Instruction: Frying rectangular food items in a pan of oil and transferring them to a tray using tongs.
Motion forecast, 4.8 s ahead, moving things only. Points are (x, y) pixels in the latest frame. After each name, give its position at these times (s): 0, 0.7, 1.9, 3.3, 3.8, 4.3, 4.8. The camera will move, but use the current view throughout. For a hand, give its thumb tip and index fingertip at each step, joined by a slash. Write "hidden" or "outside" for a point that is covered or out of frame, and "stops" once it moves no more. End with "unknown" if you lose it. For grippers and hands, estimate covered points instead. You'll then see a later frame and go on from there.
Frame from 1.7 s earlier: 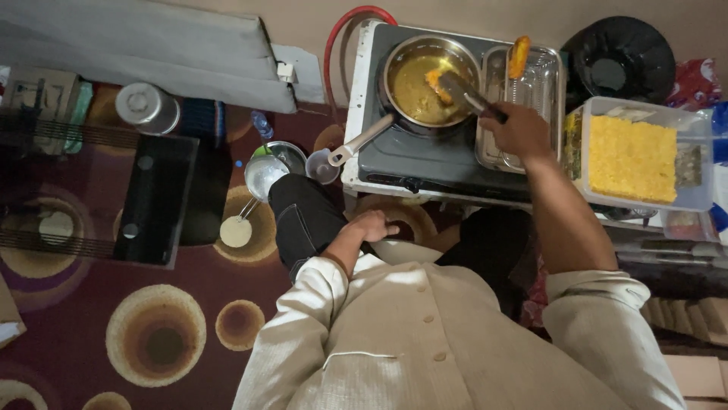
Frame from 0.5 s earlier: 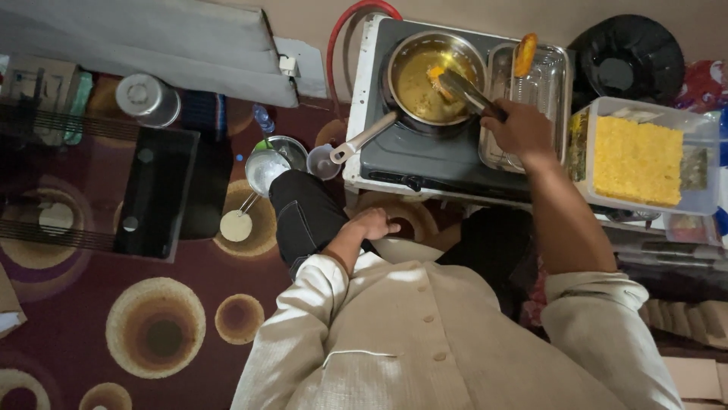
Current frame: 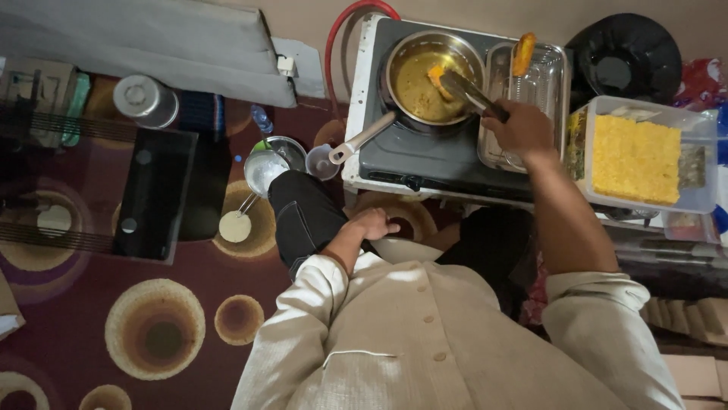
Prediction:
metal tongs with black handles: (474, 97) (469, 101) (467, 91) (478, 94) (456, 95) (461, 99) (479, 93)
right hand: (482, 122)/(493, 107) (479, 124)/(491, 109) (469, 111)/(485, 95) (484, 117)/(494, 109) (463, 115)/(477, 100) (472, 122)/(485, 112) (485, 114)/(497, 102)

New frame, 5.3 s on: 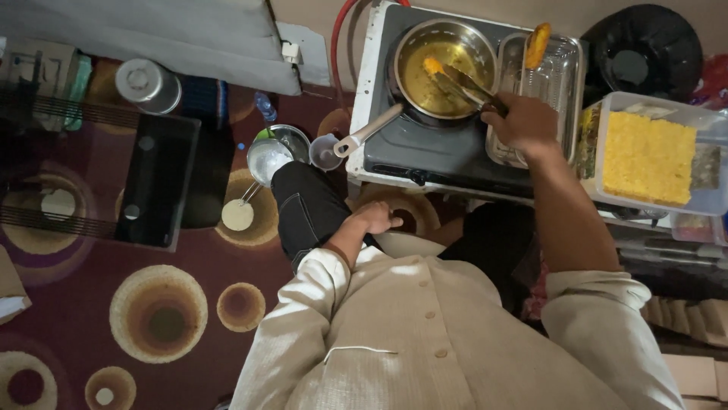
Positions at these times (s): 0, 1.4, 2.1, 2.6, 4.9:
metal tongs with black handles: (471, 90) (546, 117) (566, 120) stops
right hand: (485, 112)/(495, 104) (535, 149)/(567, 147) (434, 225)/(434, 213) (424, 227)/(422, 216) (428, 233)/(426, 223)

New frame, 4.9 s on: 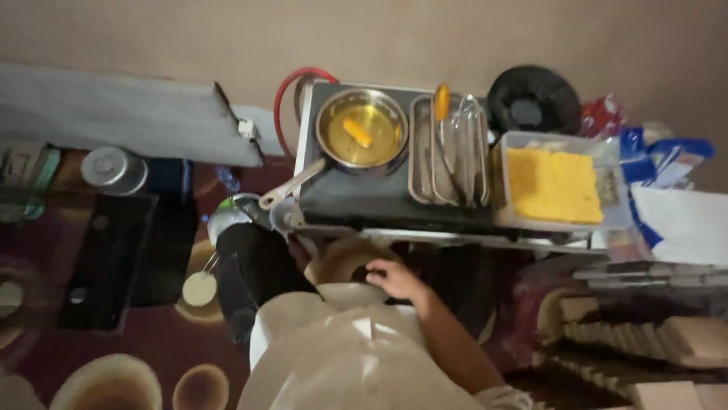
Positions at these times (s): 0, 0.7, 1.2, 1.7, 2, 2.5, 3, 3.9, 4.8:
right hand: (368, 276)/(367, 268) (367, 270)/(367, 261) (367, 271)/(368, 262) (369, 270)/(369, 261) (371, 270)/(371, 261) (370, 269)/(370, 261) (372, 271)/(370, 264) (383, 254)/(376, 248) (462, 178)/(484, 163)

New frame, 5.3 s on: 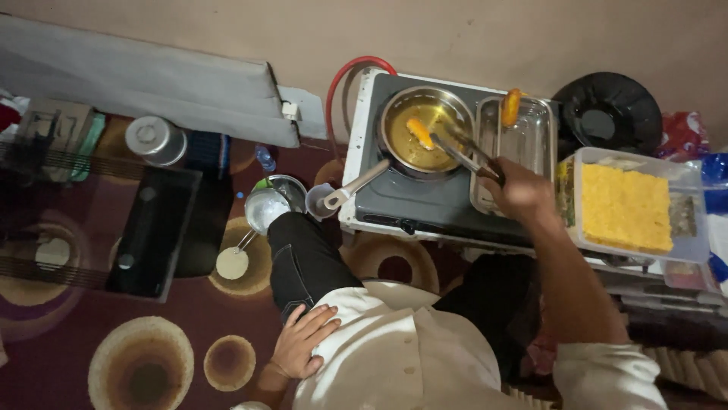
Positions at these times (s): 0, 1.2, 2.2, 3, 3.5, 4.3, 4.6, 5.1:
metal tongs with black handles: (470, 154) (478, 136) (528, 173) (525, 181) stops
breaded yellow food stick: (421, 133) (431, 122) stops
right hand: (483, 179)/(489, 167) (492, 156)/(503, 156) (534, 199)/(551, 197) (523, 232)/(526, 212) (519, 396)/(522, 351) (502, 366)/(488, 336) (500, 368)/(488, 337) (497, 370)/(488, 337)

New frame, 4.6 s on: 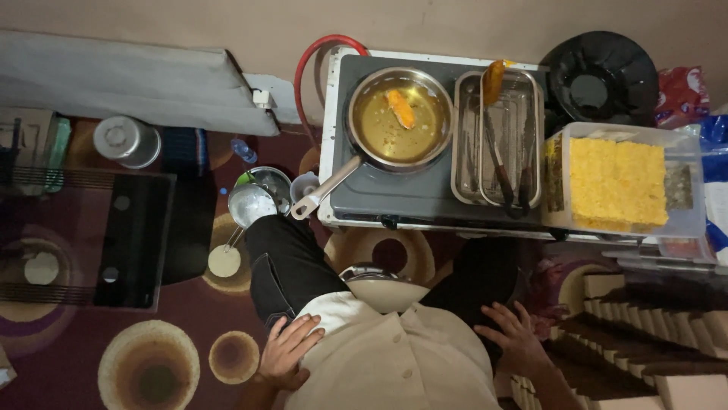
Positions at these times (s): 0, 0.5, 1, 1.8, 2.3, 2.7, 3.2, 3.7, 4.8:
left hand: (312, 369)/(323, 331) (311, 370)/(322, 331) (311, 371)/(322, 331) (312, 367)/(322, 331) (312, 367)/(321, 331) (330, 297)/(320, 294) (390, 228)/(393, 236) (389, 227)/(396, 232) (412, 256)/(409, 245)
right hand: (491, 355)/(476, 328) (487, 357)/(476, 328) (495, 359)/(476, 328) (488, 356)/(476, 328) (480, 360)/(476, 328) (495, 346)/(476, 326) (492, 356)/(477, 328) (493, 352)/(473, 329) (405, 340)/(407, 329)

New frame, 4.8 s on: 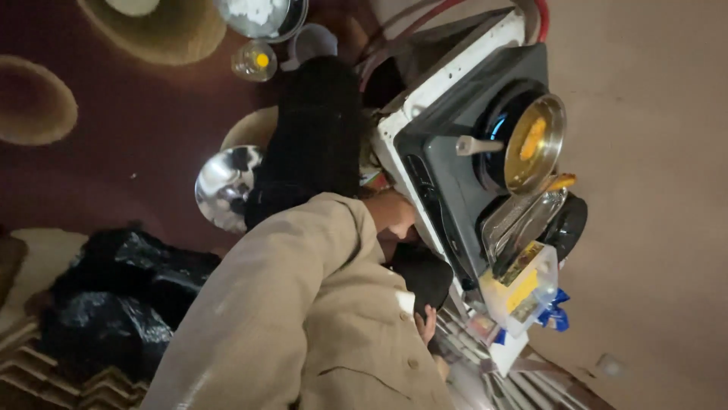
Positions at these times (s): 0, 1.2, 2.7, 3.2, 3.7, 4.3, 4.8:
left hand: (405, 235)/(403, 224) (381, 234)/(368, 233) (377, 235)/(365, 237) (379, 235)/(367, 232) stops
right hand: (394, 317)/(396, 306) (456, 316)/(454, 297) (476, 322)/(459, 296) (473, 324)/(459, 295) (473, 321)/(459, 296) stops

